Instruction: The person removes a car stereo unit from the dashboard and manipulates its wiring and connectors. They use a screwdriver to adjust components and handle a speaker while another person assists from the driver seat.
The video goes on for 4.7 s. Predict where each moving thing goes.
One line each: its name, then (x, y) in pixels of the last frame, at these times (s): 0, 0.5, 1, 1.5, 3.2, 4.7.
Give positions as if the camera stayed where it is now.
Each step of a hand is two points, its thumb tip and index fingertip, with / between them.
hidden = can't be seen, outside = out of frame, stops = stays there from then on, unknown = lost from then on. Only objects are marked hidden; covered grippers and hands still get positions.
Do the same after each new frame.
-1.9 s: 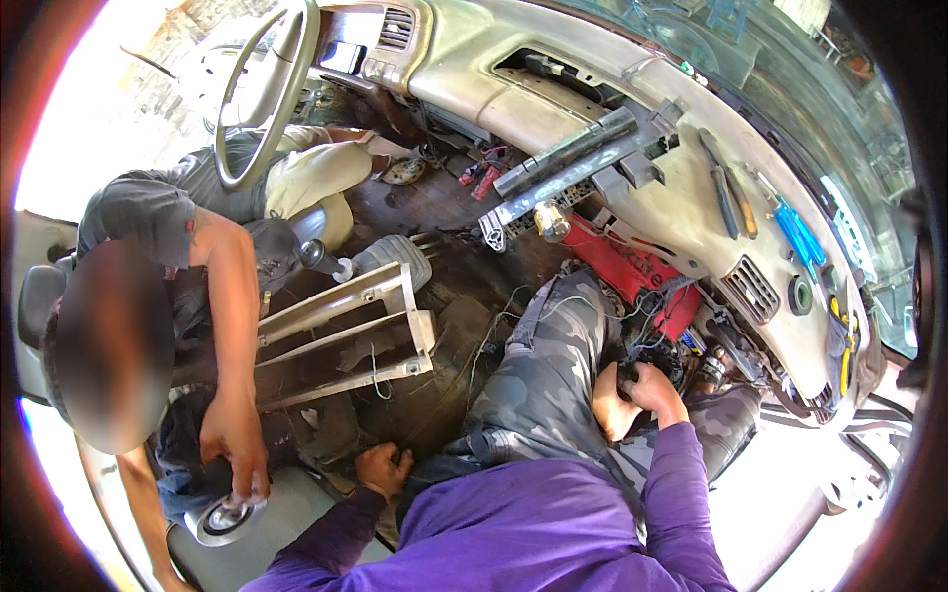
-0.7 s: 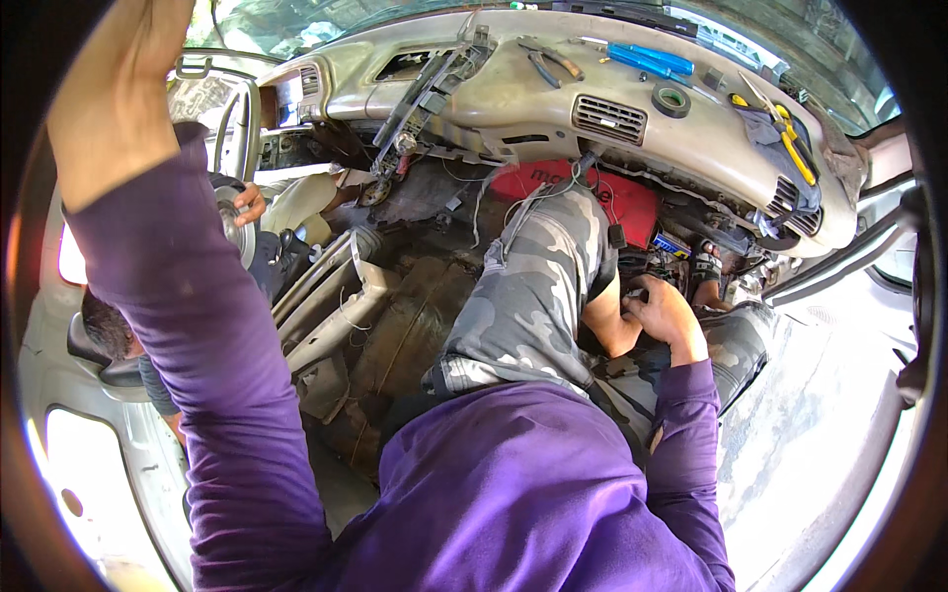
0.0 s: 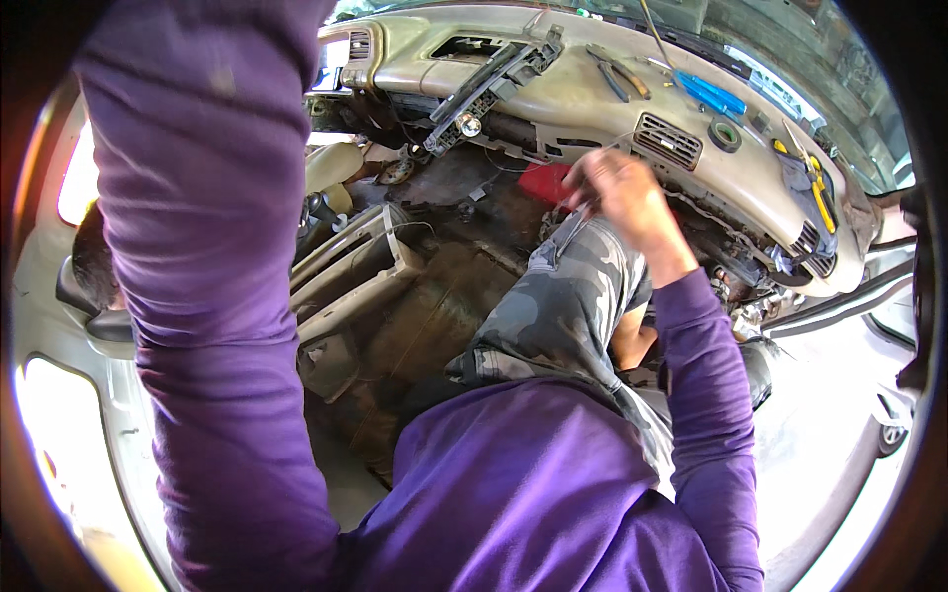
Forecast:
thin gray electrical wire: (652, 30) (543, 159) (544, 193) (632, 444) (334, 273) (542, 263)
left hand: outside (499, 132)/(474, 128) (483, 181)/(508, 156) (682, 285)/(695, 258) (101, 190)/(87, 180) (479, 269)/(470, 243)
right hand: (601, 149)/(583, 169) (845, 58)/(802, 37) unknown

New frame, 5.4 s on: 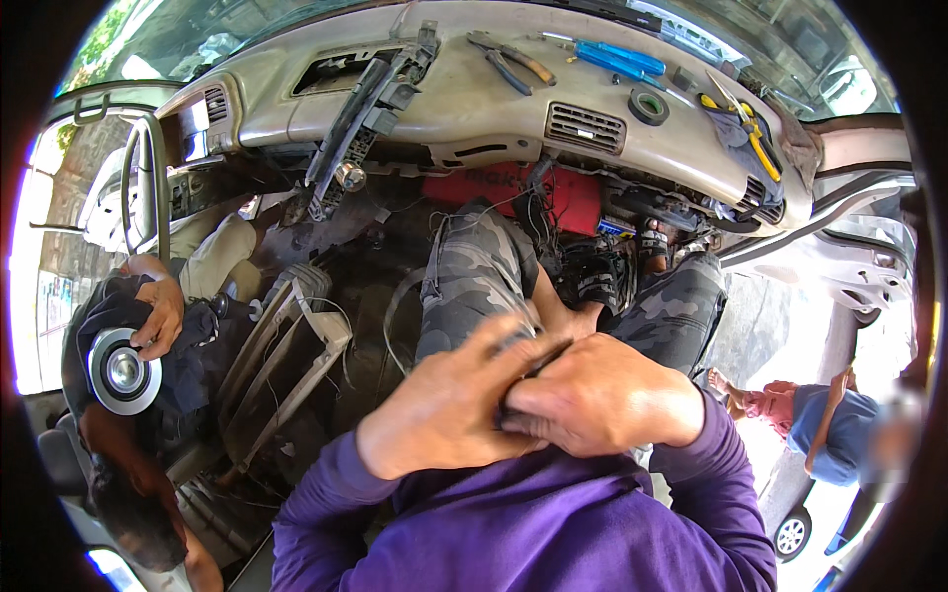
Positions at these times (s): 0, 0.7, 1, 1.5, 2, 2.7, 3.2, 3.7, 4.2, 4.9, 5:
thin gray electrical wire: (511, 392) (488, 228) (595, 379) (429, 486) (477, 351) (454, 363) (454, 381) (421, 316) (367, 354) (341, 323) (365, 316)
left hand: (531, 436)/(550, 334) (304, 324)/(309, 329) (597, 366)/(578, 353) (649, 476)/(633, 453) (515, 325)/(534, 327) (462, 360)/(438, 359) (469, 432)/(441, 420) (450, 307)/(427, 277) (341, 297)/(328, 288) (318, 288)/(304, 268) (315, 288)/(308, 268)
right hand: (527, 431)/(539, 408) (689, 441)/(665, 433) (880, 469)/(871, 482) (555, 381)/(521, 341) (572, 335)/(539, 283) (660, 339)/(658, 327) (445, 362)/(417, 349) (448, 338)/(445, 330) (491, 278)/(492, 288) (439, 320)/(434, 281) (438, 331)/(424, 303)

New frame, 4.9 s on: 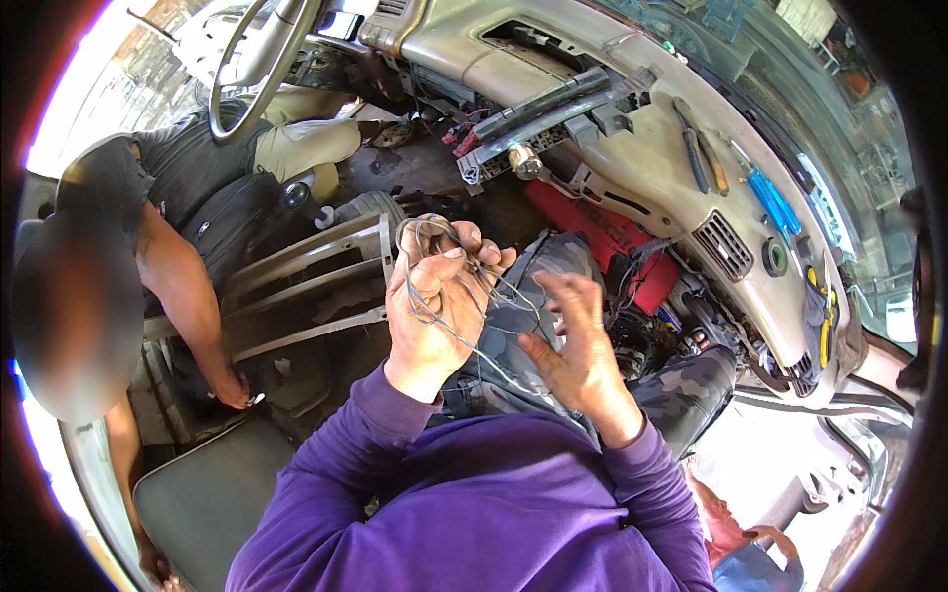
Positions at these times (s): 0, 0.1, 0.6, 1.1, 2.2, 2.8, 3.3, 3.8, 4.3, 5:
thin gray electrical wire: (459, 303) (472, 301) (524, 345) (536, 351) (515, 337) (514, 338) (517, 334) (543, 330) (529, 314) (400, 296)
left hand: (453, 256)/(447, 227) (452, 255)/(453, 229) (537, 387)/(563, 323) (560, 346)/(548, 343) (541, 326)/(535, 320) (544, 321)/(537, 317) (542, 318)/(539, 313) (555, 319)/(551, 311) (563, 338)/(564, 329) (412, 266)/(413, 251)
right hand: (524, 334)/(540, 298) (518, 344)/(521, 314) (578, 330)/(586, 324) (630, 316)/(628, 331) (578, 345)/(586, 336) (578, 348)/(585, 341) (578, 348)/(586, 338) (603, 295)/(588, 294) (611, 290)/(609, 292) (600, 307)/(606, 295)

